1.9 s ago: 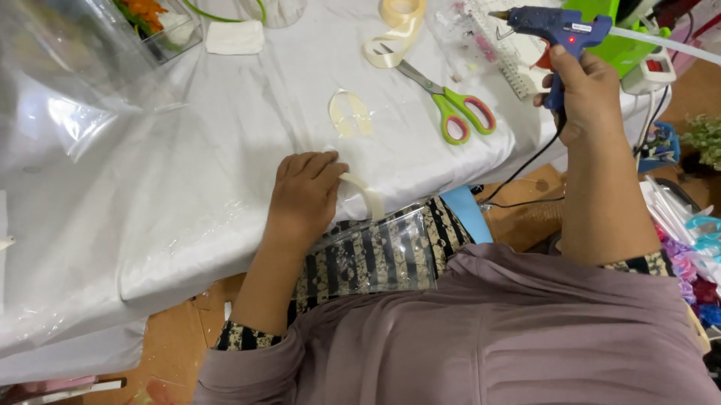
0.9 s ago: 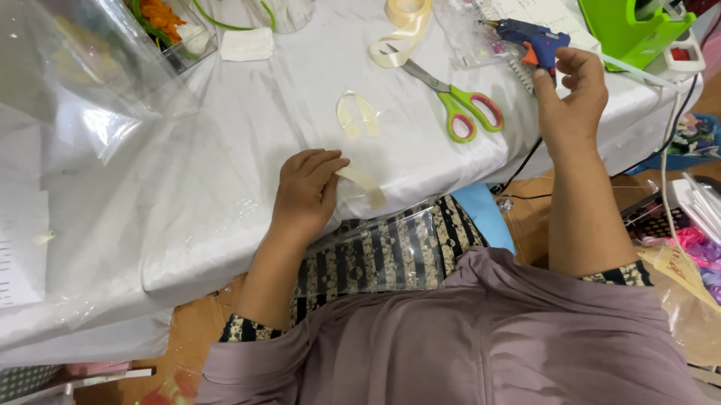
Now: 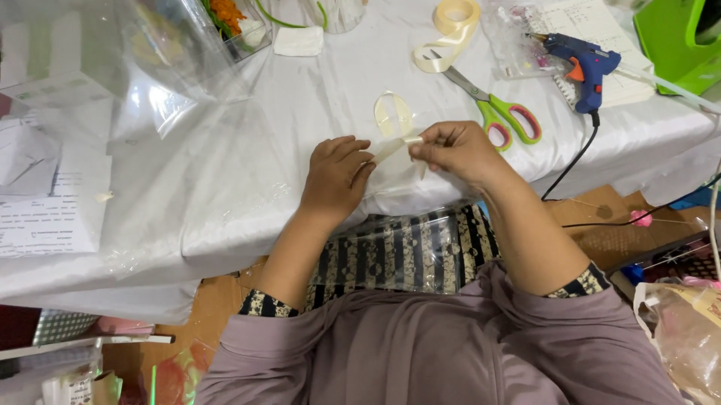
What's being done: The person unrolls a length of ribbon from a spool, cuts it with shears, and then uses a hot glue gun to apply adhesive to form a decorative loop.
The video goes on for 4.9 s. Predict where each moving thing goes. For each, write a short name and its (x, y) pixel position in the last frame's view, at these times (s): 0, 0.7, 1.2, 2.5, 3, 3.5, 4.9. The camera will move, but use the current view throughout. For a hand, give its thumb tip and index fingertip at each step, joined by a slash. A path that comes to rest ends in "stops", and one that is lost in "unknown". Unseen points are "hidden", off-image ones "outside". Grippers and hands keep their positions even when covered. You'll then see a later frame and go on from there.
short cream ribbon strip: (390, 147) (396, 111) (391, 110) (405, 109) (405, 102) (399, 106) (396, 106)
left hand: (371, 163)/(371, 157) (369, 133)/(369, 132) (372, 127)/(372, 133) (383, 138)/(385, 139) (384, 137)/(379, 140) (386, 139)/(380, 148) (395, 144)/(387, 130)
right hand: (412, 152)/(414, 147) (414, 106)/(413, 102) (404, 116)/(413, 112) (431, 126)/(437, 104) (443, 111)/(440, 100) (424, 127)/(419, 127) (403, 155)/(415, 128)

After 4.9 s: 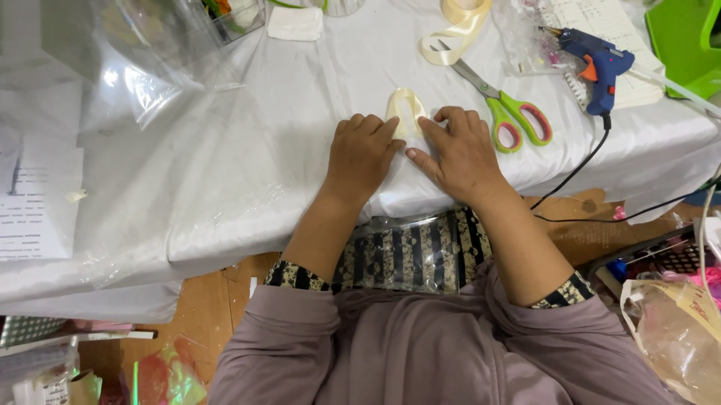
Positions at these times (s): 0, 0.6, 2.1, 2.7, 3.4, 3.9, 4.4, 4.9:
right hand: (411, 151)/(423, 121) (407, 144)/(413, 143) (406, 120)/(414, 125) (425, 133)/(402, 129) (440, 134)/(419, 128) (437, 139)/(418, 126) (431, 151)/(407, 99) (452, 146)/(436, 96)

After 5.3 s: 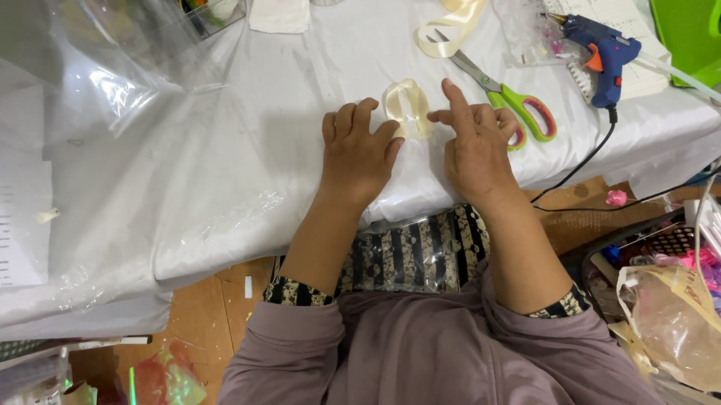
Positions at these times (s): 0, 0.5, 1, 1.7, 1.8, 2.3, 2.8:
short cream ribbon strip: (404, 90) (407, 90) (408, 91) (407, 89) (408, 89) (408, 90) (421, 89)
left hand: (398, 140)/(392, 129) (401, 138)/(391, 134) (402, 138)/(393, 133) (401, 138)/(393, 132) (401, 137)/(393, 132) (397, 135)/(386, 115) (392, 140)/(396, 128)
right hand: (461, 137)/(449, 83) (453, 144)/(437, 93) (454, 140)/(433, 95) (440, 139)/(414, 129) (444, 136)/(424, 125) (451, 140)/(433, 133) (500, 166)/(494, 144)

